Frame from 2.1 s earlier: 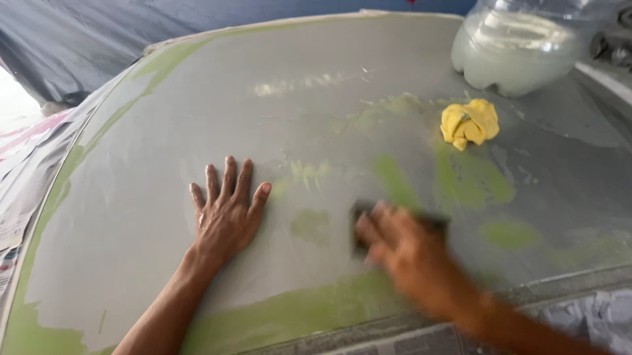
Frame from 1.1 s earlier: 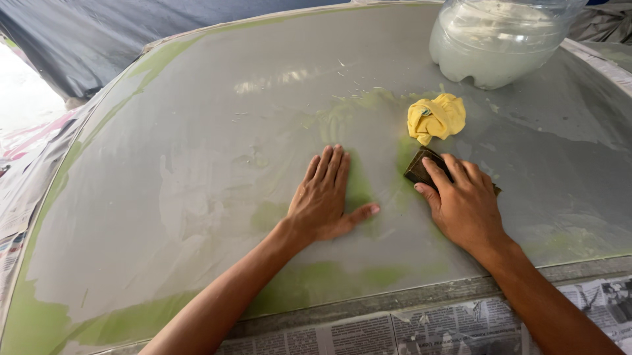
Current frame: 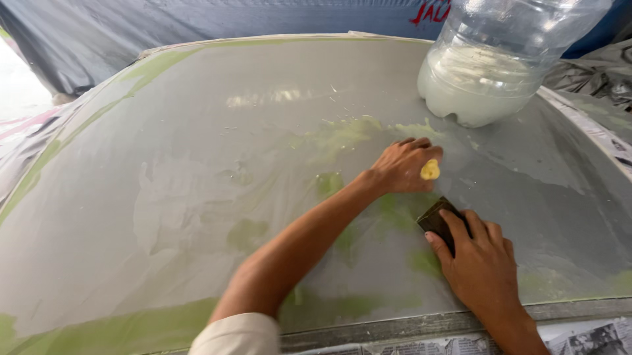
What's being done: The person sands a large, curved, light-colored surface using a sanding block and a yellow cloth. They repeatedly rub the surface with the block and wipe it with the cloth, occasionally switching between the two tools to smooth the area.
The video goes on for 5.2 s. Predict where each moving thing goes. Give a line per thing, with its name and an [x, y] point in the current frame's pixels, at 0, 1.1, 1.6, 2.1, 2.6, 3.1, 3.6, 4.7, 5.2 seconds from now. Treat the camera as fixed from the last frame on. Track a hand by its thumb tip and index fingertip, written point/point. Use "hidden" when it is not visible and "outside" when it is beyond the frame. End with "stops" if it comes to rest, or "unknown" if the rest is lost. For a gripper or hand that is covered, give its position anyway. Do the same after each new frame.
yellow cloth: [423, 168] [277, 154] [274, 163] [274, 160] [276, 160] [275, 158] [279, 160] [279, 156] [262, 164]
dark sanding block: [456, 231] [369, 220] [351, 181] [358, 223] [353, 172] [353, 214] [359, 171] [365, 174] [405, 166]
left hand: [427, 187]/[437, 159] [294, 165]/[288, 143] [293, 171]/[287, 148] [290, 170]/[283, 146] [295, 172]/[287, 146] [294, 169]/[285, 143] [296, 172]/[289, 145] [304, 168]/[279, 130] [342, 201]/[328, 160]
right hand: [427, 238]/[446, 212] [342, 237]/[341, 209] [333, 194]/[331, 169] [333, 230]/[333, 202] [330, 180]/[333, 159] [328, 226]/[331, 197] [336, 178]/[340, 156] [338, 178]/[343, 158] [374, 168]/[380, 150]

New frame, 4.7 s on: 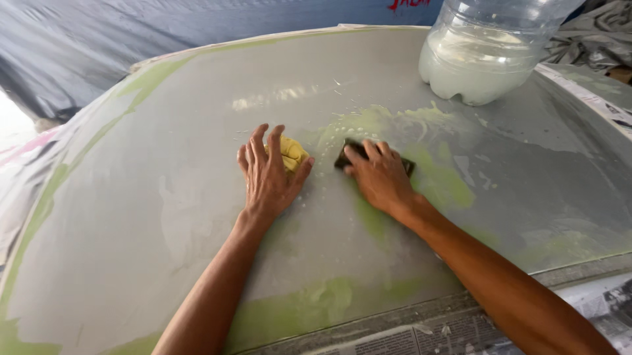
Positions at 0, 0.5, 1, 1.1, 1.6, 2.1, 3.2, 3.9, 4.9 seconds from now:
yellow cloth: [286, 155] [270, 165] [270, 165] [270, 165] [270, 165] [270, 165] [270, 165] [274, 197] [262, 224]
dark sanding block: [373, 161] [409, 147] [402, 146] [403, 147] [444, 129] [443, 134] [447, 134] [357, 268] [339, 273]
left hand: [311, 163]/[281, 128] [354, 191]/[333, 153] [374, 287]/[373, 240] [357, 229]/[358, 196] [435, 231]/[415, 177] [321, 288]/[309, 220] [347, 297]/[346, 240] [286, 215]/[285, 192] [276, 241]/[278, 206]
right hand: [347, 168]/[348, 149] [378, 154]/[381, 135] [374, 156]/[378, 137] [375, 155]/[380, 137] [416, 128]/[427, 119] [417, 130]/[428, 121] [425, 135]/[434, 123] [344, 304]/[330, 273] [324, 311]/[311, 277]

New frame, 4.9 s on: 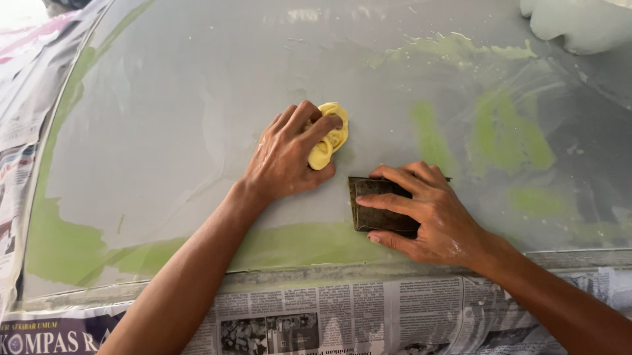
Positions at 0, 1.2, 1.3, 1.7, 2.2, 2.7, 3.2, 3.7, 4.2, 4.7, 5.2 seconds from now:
yellow cloth: [324, 135] [328, 137] [328, 138] [328, 142] [368, 181] [445, 206] [292, 160] [267, 156] [258, 155] [261, 159] [271, 158]
dark sanding block: [396, 205] [397, 204] [396, 205] [396, 203] [398, 203] [352, 195] [352, 226] [322, 225] [332, 229] [396, 229] [354, 225]
left hand: [326, 161]/[335, 121] [336, 156]/[337, 127] [337, 155]/[340, 124] [337, 154]/[334, 133] [367, 184]/[368, 162] [423, 206]/[438, 181] [303, 166]/[300, 147] [282, 161]/[277, 136] [274, 163]/[267, 138] [275, 166]/[272, 141] [281, 165]/[278, 143]
right hand: [372, 240]/[363, 204] [373, 239]/[363, 202] [373, 239]/[364, 202] [373, 238]/[362, 201] [368, 234]/[370, 203] [333, 227]/[329, 194] [327, 271]/[320, 243] [303, 269]/[295, 241] [313, 270]/[301, 242] [358, 270]/[343, 241] [318, 271]/[314, 243]

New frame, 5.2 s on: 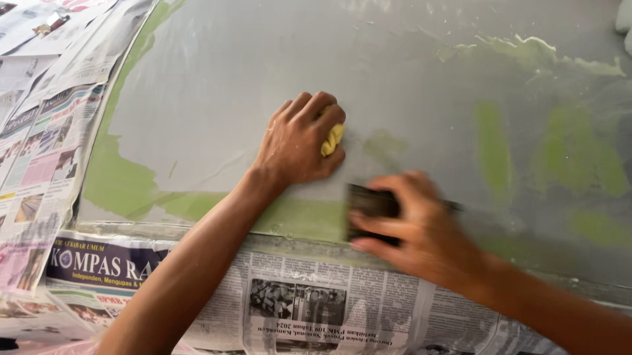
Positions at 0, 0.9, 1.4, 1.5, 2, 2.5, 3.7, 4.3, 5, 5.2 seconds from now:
yellow cloth: [327, 137] [315, 127] [314, 129] [319, 131] stops
dark sanding block: [399, 218] [377, 208] [393, 214] [451, 234] [398, 220] [366, 212] [412, 221] [359, 212] [396, 207] [453, 232]
left hand: [333, 146]/[334, 124] [327, 139]/[323, 110] [326, 137]/[323, 112] [330, 141]/[328, 114] [331, 142]/[328, 119] [329, 141]/[329, 113] [331, 143]/[331, 117] stops
right hand: [354, 256]/[354, 227] [361, 251]/[352, 223] [372, 255]/[361, 224] [408, 269]/[399, 237] [358, 258]/[353, 229] [338, 253]/[336, 226] [366, 257]/[363, 228] [336, 253]/[329, 226] [375, 246]/[369, 221] [409, 262]/[402, 237]

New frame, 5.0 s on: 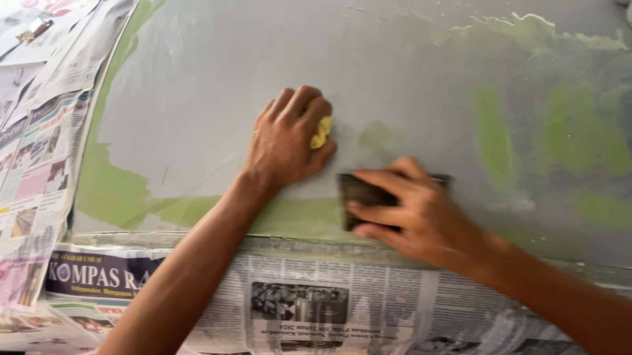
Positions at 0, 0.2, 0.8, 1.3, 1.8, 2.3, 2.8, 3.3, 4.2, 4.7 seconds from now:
yellow cloth: [317, 130] [313, 131] [310, 130] [311, 128] [309, 127] [301, 122] [288, 116] stops
dark sanding block: [392, 203] [452, 226] [373, 190] [402, 202] [418, 215] [344, 193] [391, 205] [391, 212] [363, 182] [430, 208]
left hand: [326, 140]/[325, 113] [322, 142]/[321, 115] [320, 140]/[320, 113] [319, 140]/[319, 112] [318, 137]/[315, 109] [314, 129]/[308, 104] [301, 125]/[294, 96] [306, 124]/[299, 105] [309, 124]/[301, 99] [302, 122]/[298, 98]
right hand: [372, 244]/[365, 218] [407, 260]/[400, 234] [347, 226]/[343, 200] [368, 240]/[365, 209] [373, 250]/[367, 220] [319, 225]/[318, 201] [359, 245]/[354, 217] [352, 248]/[349, 221] [338, 219]/[337, 196] [394, 246]/[386, 219]

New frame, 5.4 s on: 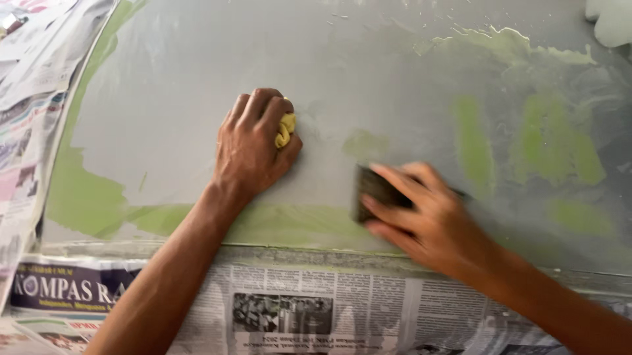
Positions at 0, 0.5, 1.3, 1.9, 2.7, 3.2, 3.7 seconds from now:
dark sanding block: [407, 199] [433, 215] [404, 187] [405, 221] [422, 221] [416, 192] [393, 157]
right hand: [377, 241]/[374, 213] [388, 247]/[385, 221] [361, 214]/[365, 193] [366, 256]/[361, 227] [384, 256]/[380, 227] [373, 217]/[374, 194] [348, 172]/[353, 149]

